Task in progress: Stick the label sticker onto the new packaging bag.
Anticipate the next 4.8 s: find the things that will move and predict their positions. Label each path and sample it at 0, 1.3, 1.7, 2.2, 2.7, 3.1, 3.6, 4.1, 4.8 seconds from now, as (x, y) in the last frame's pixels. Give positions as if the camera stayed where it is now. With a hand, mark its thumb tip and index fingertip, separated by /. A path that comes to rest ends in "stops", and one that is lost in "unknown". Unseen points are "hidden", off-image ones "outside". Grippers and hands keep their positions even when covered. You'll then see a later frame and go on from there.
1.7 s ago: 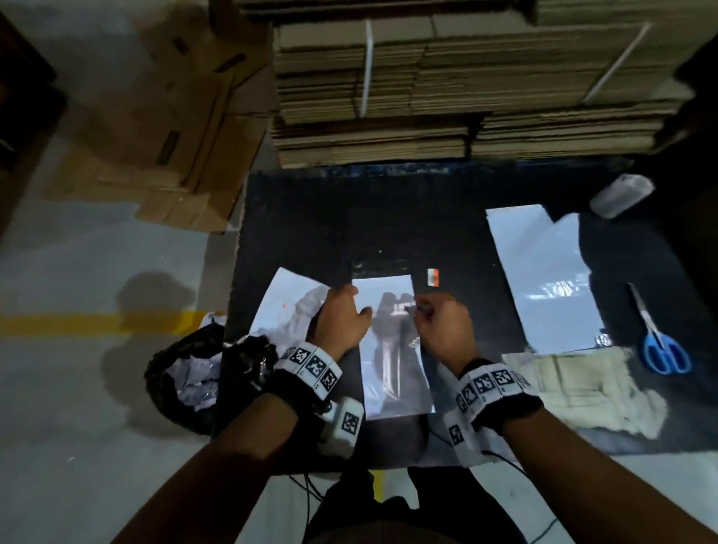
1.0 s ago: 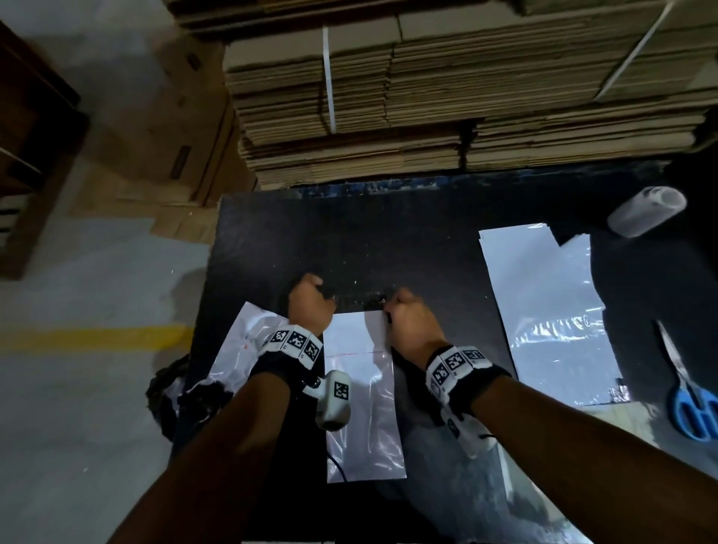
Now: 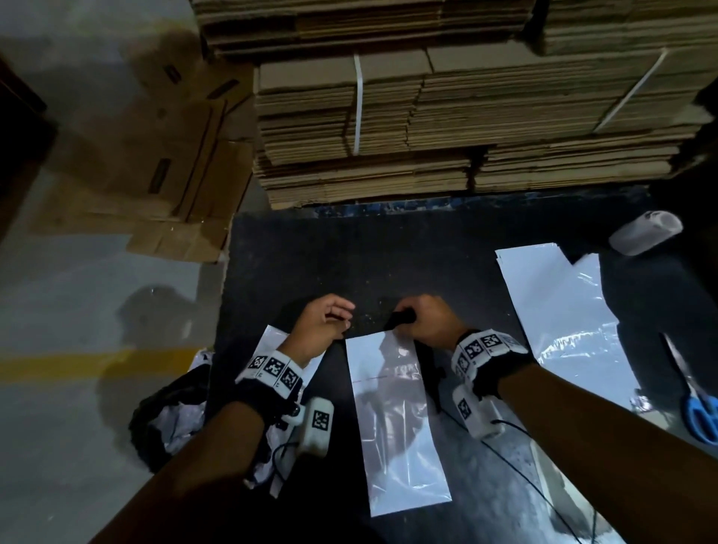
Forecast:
flat white packaging bag: (395, 418) (380, 407) stops
left hand: (347, 326)/(353, 310) (341, 324)/(347, 316) (318, 348)/(330, 344) (313, 358)/(324, 354) (310, 372)/(324, 356) (335, 365)/(336, 332) (343, 363)/(338, 328) (343, 377)/(334, 352) (362, 368)/(361, 323)
right hand: (401, 330)/(395, 319) (399, 319)/(395, 314) (400, 322)/(395, 320) (404, 337)/(401, 330) (410, 335)/(398, 322) (409, 345)/(399, 317) (361, 366)/(375, 321) (355, 369)/(369, 324) (387, 365)/(385, 326)

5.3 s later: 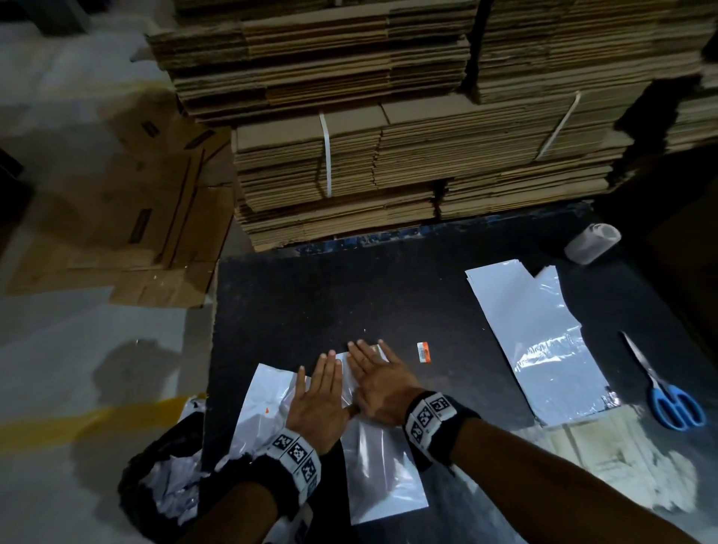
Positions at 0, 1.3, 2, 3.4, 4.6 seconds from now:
flat white packaging bag: (377, 433) (373, 423) (383, 415) (395, 411) (392, 393)
left hand: (365, 407)/(336, 385) (357, 398)/(337, 354) (380, 443)/(380, 435) (388, 414)/(371, 402) (398, 397)/(396, 381)
right hand: (347, 390)/(349, 350) (384, 392)/(383, 361) (403, 423)/(406, 429) (407, 417)/(410, 392) (433, 343)/(426, 342)

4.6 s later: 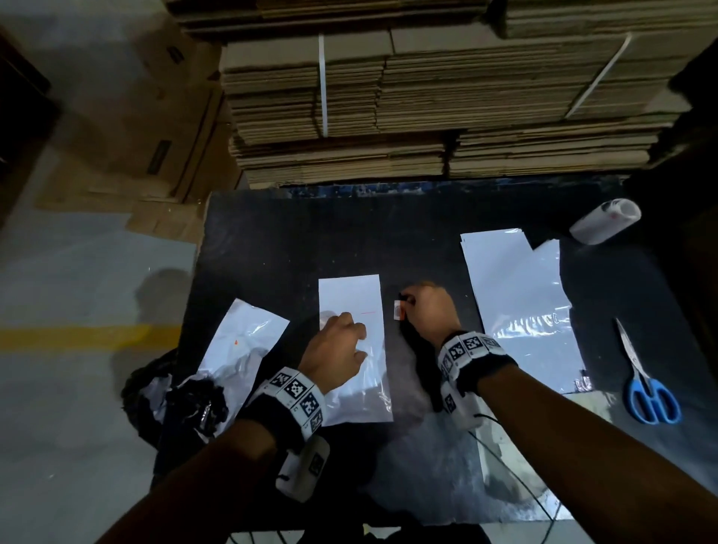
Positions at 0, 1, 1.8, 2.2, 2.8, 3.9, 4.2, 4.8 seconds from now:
orange and white label sticker: (399, 310) (396, 308) (412, 292) (401, 334) (362, 369) (342, 365) (352, 370) (354, 380)
left hand: (362, 348)/(364, 333) (364, 313)/(374, 315) (392, 304)/(395, 302) (399, 321)/(403, 337) (345, 375)/(350, 375) (334, 371)/(342, 376) (337, 375)/(345, 387) (338, 376)/(342, 390)
right hand: (408, 302)/(403, 300) (394, 317)/(399, 317) (417, 287)/(417, 293) (413, 338)/(416, 340) (377, 378)/(378, 379) (352, 366)/(354, 387) (359, 374)/(357, 387) (364, 381)/(364, 391)

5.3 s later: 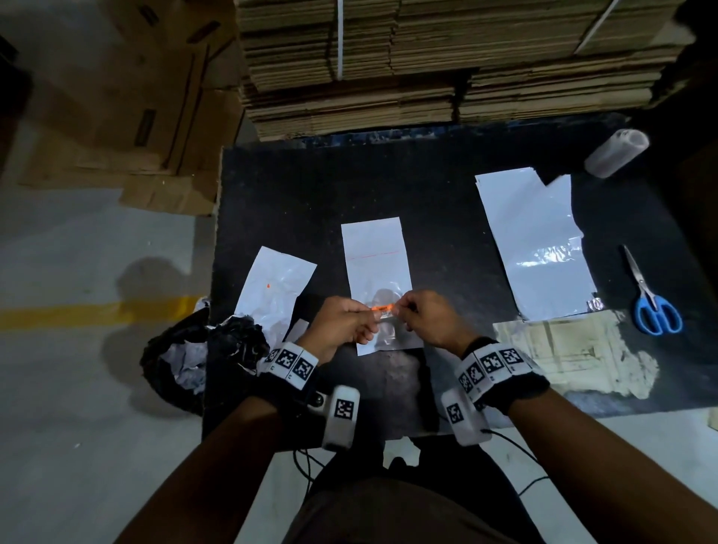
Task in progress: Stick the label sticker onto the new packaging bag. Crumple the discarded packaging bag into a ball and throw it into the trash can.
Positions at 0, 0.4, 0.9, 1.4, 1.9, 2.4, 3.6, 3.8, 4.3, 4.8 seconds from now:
torn white and black packaging bag: (264, 305) (264, 305) (264, 305) (264, 305) (264, 305) (264, 305) (264, 305) (264, 305) (265, 302) (280, 297)
white and silver backing strip: (295, 333) (295, 333) (295, 333) (295, 333) (295, 333) (295, 333) (295, 333) (295, 333) (295, 333) (272, 347)
left hand: (379, 315)/(378, 322) (371, 312)/(377, 319) (373, 314)/(375, 325) (389, 309)/(370, 329) (379, 310)/(372, 320) (379, 306)/(370, 318) (384, 294)/(380, 304) (377, 299)/(379, 301) (244, 354)/(237, 344) (259, 361)/(260, 342)
right hand: (393, 308)/(399, 319) (395, 309)/(395, 318) (396, 310)/(394, 318) (392, 311)/(398, 318) (392, 308)/(402, 315) (389, 305)/(402, 320) (421, 289)/(420, 290) (420, 291)/(414, 275) (313, 354)/(305, 326) (277, 335)/(275, 328)

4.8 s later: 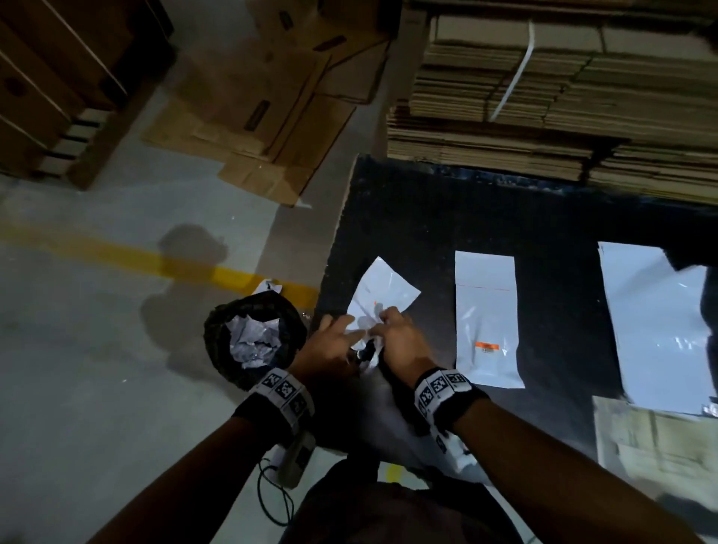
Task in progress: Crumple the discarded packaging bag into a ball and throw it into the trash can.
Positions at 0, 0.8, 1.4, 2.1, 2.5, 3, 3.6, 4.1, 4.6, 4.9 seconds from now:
torn white and black packaging bag: (376, 305) (363, 297) (389, 263) (429, 237) (423, 233) (437, 219) (417, 222) (397, 234) (420, 212) (409, 204)
white and silver backing strip: (374, 352) (351, 318) (394, 280) (417, 246) (413, 234) (398, 239) (379, 245) (377, 261) (398, 230) (384, 220)
left hand: (365, 363)/(359, 344) (353, 301)/(368, 301) (382, 268)/(397, 258) (419, 248)/(442, 236) (423, 236)/(440, 211) (422, 229)/(442, 200) (397, 233)/(416, 209) (376, 209)/(383, 193) (388, 210)/(401, 199) (398, 224)/(403, 192)
right hand: (379, 342)/(375, 335) (360, 312)/(353, 309) (406, 272)/(409, 247) (444, 242)/(441, 223) (438, 239)/(429, 221) (445, 217)/(442, 205) (425, 228)/(421, 207) (387, 268)/(393, 223) (421, 219)/(427, 199) (409, 214)/(413, 195)

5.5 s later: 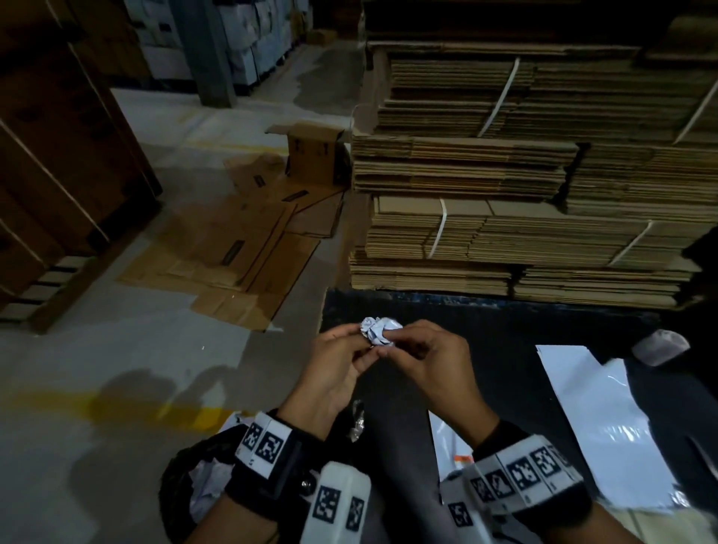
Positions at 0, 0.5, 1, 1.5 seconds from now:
torn white and black packaging bag: (379, 330) (369, 409) (294, 484) (161, 501)
white and silver backing strip: (357, 421) (357, 421) (313, 498) hidden
left hand: (374, 339)/(381, 325) (366, 413)/(366, 404) (289, 488)/(282, 467) (164, 500)/(161, 498)
right hand: (379, 351)/(382, 334) (396, 427)/(394, 420) (315, 502)/(306, 465) (161, 515)/(158, 483)

